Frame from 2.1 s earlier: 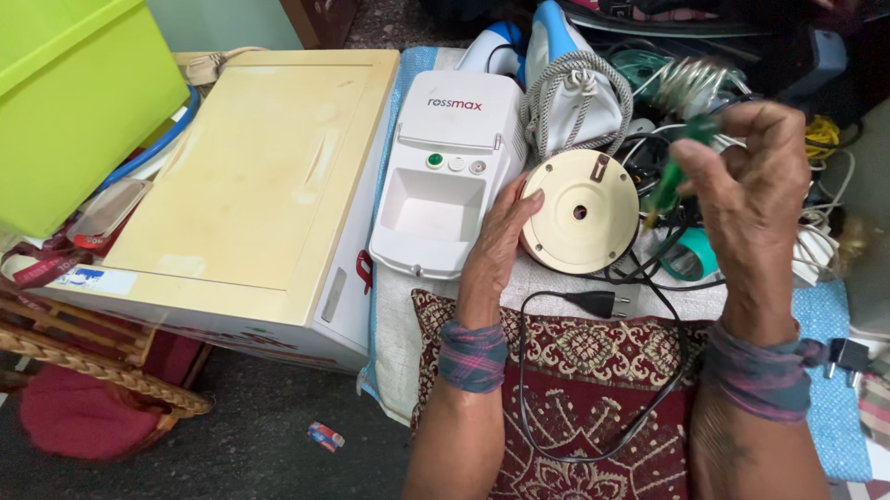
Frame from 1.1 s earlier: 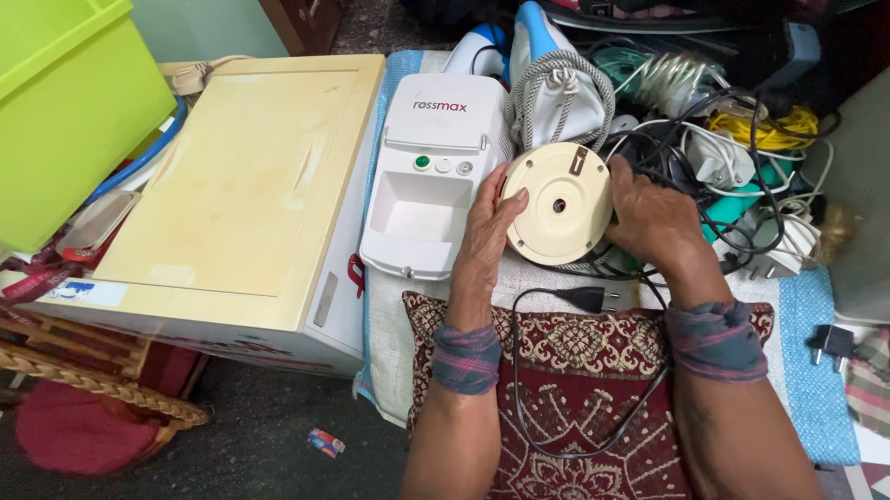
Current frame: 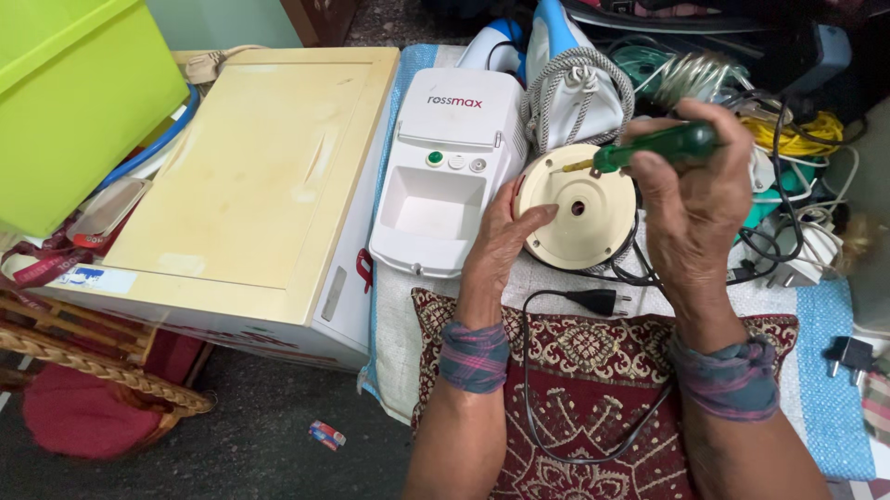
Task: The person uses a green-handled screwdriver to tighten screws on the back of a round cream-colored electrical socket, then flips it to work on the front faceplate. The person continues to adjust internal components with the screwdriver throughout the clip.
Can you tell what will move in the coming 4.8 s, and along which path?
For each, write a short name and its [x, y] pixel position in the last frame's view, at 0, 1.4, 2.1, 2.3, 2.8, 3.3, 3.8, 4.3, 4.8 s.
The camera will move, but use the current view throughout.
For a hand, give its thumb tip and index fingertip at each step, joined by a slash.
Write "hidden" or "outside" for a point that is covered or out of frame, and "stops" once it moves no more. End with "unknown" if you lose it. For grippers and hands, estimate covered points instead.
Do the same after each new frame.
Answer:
green-handled screwdriver: [633, 154] [634, 160] [588, 234] [597, 223] [589, 235] [637, 231] [660, 225] stops
left hand: [554, 210]/[535, 176] [524, 185]/[534, 172] [525, 185]/[534, 176] [524, 184]/[538, 174] [523, 184]/[537, 182] [540, 194]/[535, 183] [540, 194]/[535, 182] [539, 194]/[534, 183] [549, 202]/[542, 191]
right hand: [642, 154]/[683, 116] [630, 154]/[658, 147] [578, 253]/[586, 213] [573, 230]/[597, 201] [578, 254]/[579, 216] [635, 226]/[628, 208] [642, 226]/[657, 207] [647, 228]/[667, 211] [642, 233]/[663, 208]

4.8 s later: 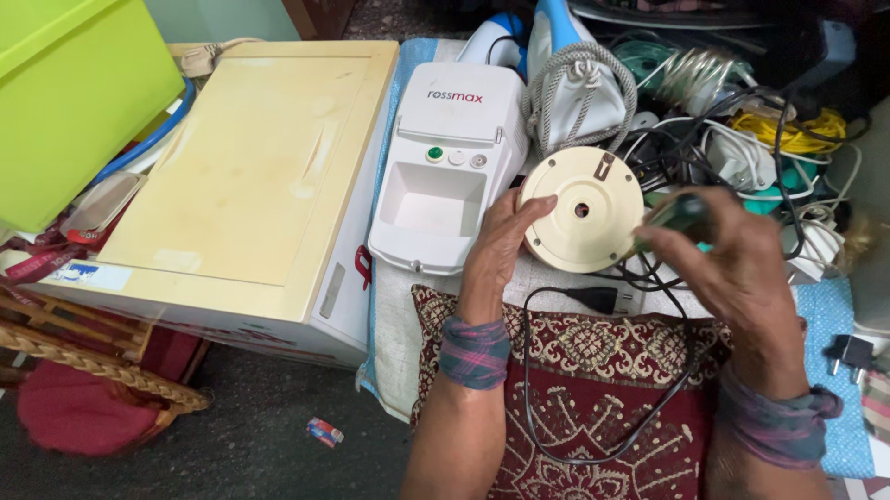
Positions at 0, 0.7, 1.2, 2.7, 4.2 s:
green-handled screwdriver: [667, 222] [792, 181] [723, 206] [618, 240] [717, 201]
round cream and pink extension socket: [581, 210] [613, 220] [596, 240] [579, 229] [580, 230]
left hand: [554, 199]/[546, 188] [563, 242]/[600, 206] [576, 229]/[528, 199] [561, 200]/[535, 181] [550, 201]/[531, 180]
right hand: [648, 231]/[669, 206] [817, 187]/[834, 179] [738, 196]/[764, 184] [621, 256]/[604, 193] [678, 195]/[752, 124]

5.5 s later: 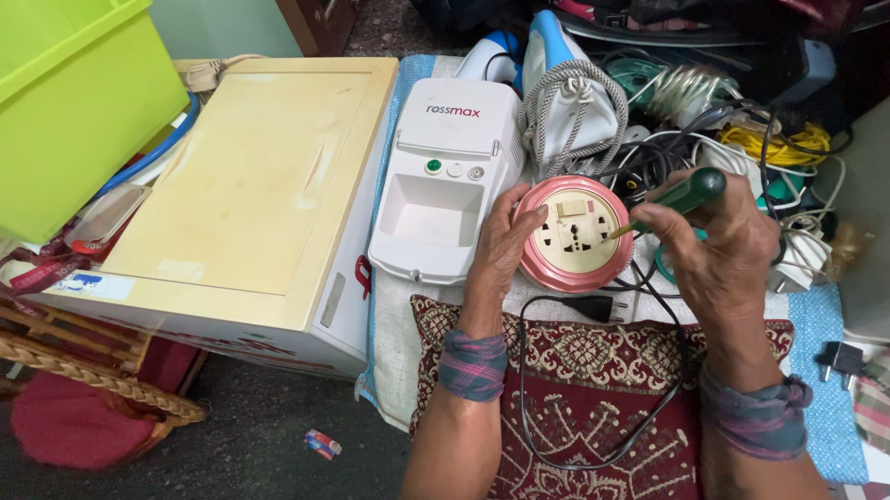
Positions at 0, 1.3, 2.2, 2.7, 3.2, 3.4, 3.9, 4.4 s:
green-handled screwdriver: [663, 208] [641, 218] [629, 208] [639, 212] [613, 222] [645, 227] [633, 219] [630, 225]
right hand: [634, 207]/[682, 191] [621, 227]/[645, 193] [612, 209]/[637, 188] [629, 210]/[652, 199] [594, 233]/[618, 205] [635, 224]/[646, 201] [619, 224]/[637, 199] [611, 237]/[630, 212]

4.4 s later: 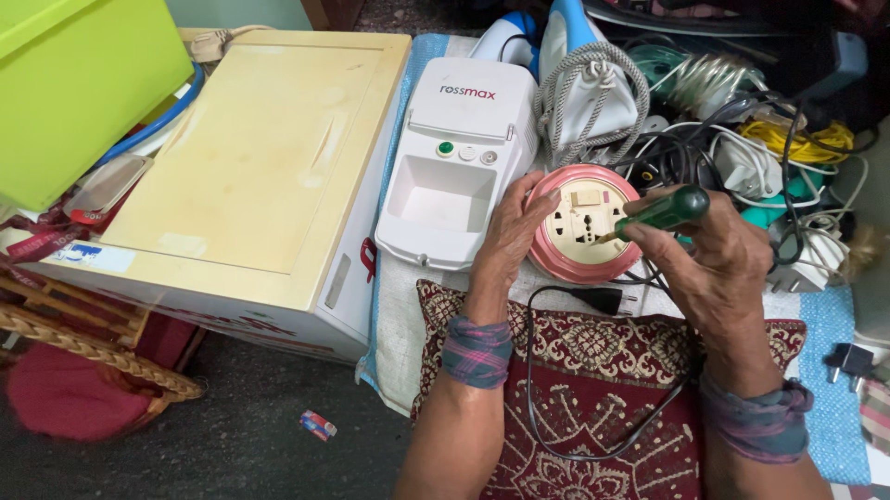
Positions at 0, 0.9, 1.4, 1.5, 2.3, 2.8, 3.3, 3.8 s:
green-handled screwdriver: [649, 217] [630, 217] [619, 224] [626, 224] [630, 209] [664, 203] [635, 205] [673, 194]
left hand: [558, 195]/[540, 174] [559, 194]/[542, 173] [556, 189]/[542, 172] [543, 180]/[542, 172] [535, 179]/[540, 173] [549, 185]/[541, 176] [559, 193]/[541, 173] [560, 194]/[542, 174]
right hand: [628, 228]/[650, 203] [608, 233]/[630, 202] [599, 239]/[613, 207] [610, 236]/[625, 206] [617, 221]/[639, 189] [639, 207]/[673, 177] [614, 215]/[634, 188] [647, 194]/[677, 178]

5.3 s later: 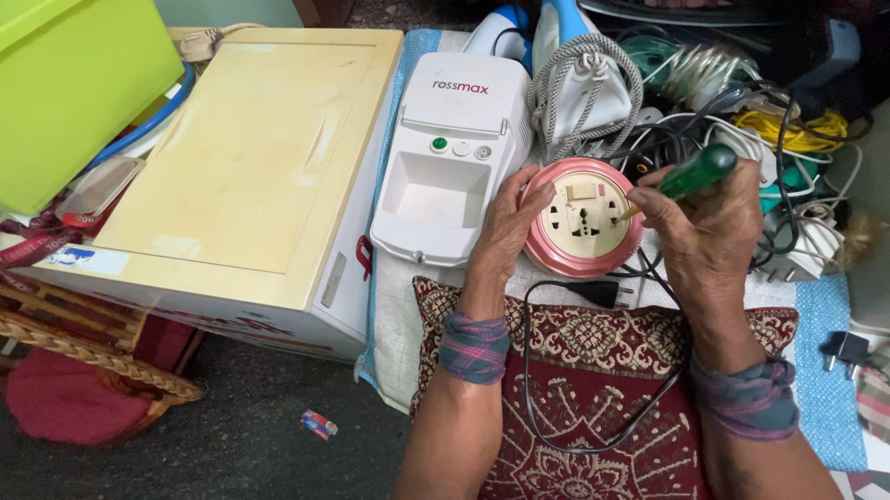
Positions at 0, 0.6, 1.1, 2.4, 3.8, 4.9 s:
green-handled screwdriver: [677, 185] [672, 182] [666, 194] [619, 209] [653, 190] [628, 202]
left hand: [553, 188]/[536, 168] [547, 184]/[535, 168] [542, 184]/[535, 168] [529, 177]/[530, 170] [533, 179]/[535, 174] [535, 182]/[535, 173]
right hand: [638, 184]/[693, 175] [638, 179]/[639, 173] [622, 205]/[638, 185] [582, 226]/[594, 203] [630, 185]/[662, 173] [605, 203]/[627, 184]

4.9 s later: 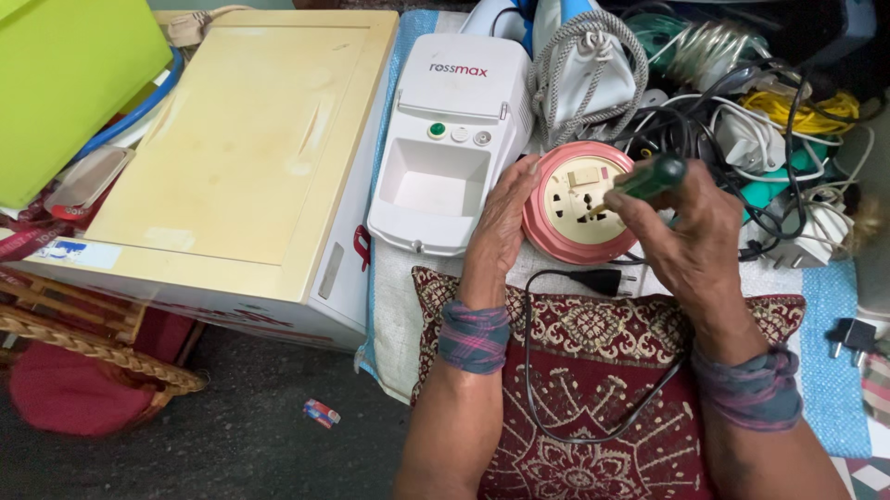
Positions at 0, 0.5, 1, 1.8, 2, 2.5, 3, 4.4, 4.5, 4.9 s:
green-handled screwdriver: [634, 189] [658, 187] [634, 184] [660, 190] [655, 195] [669, 191] [656, 200] [623, 187] [648, 180] [691, 181]
left hand: [537, 168]/[537, 159] [537, 166]/[538, 159] [540, 165]/[538, 158] [546, 171]/[540, 158] [546, 171]/[539, 160] [547, 170]/[540, 159] [546, 173]/[538, 161] [541, 173]/[533, 161] [552, 184]/[533, 159] [556, 183]/[539, 159]
right hand: [610, 191]/[633, 171] [628, 185]/[661, 172] [614, 191]/[641, 173] [633, 193]/[665, 175] [626, 201]/[672, 165] [637, 195]/[665, 179] [618, 203]/[644, 189] [600, 191]/[622, 168] [631, 182]/[650, 168] [673, 180]/[703, 162]

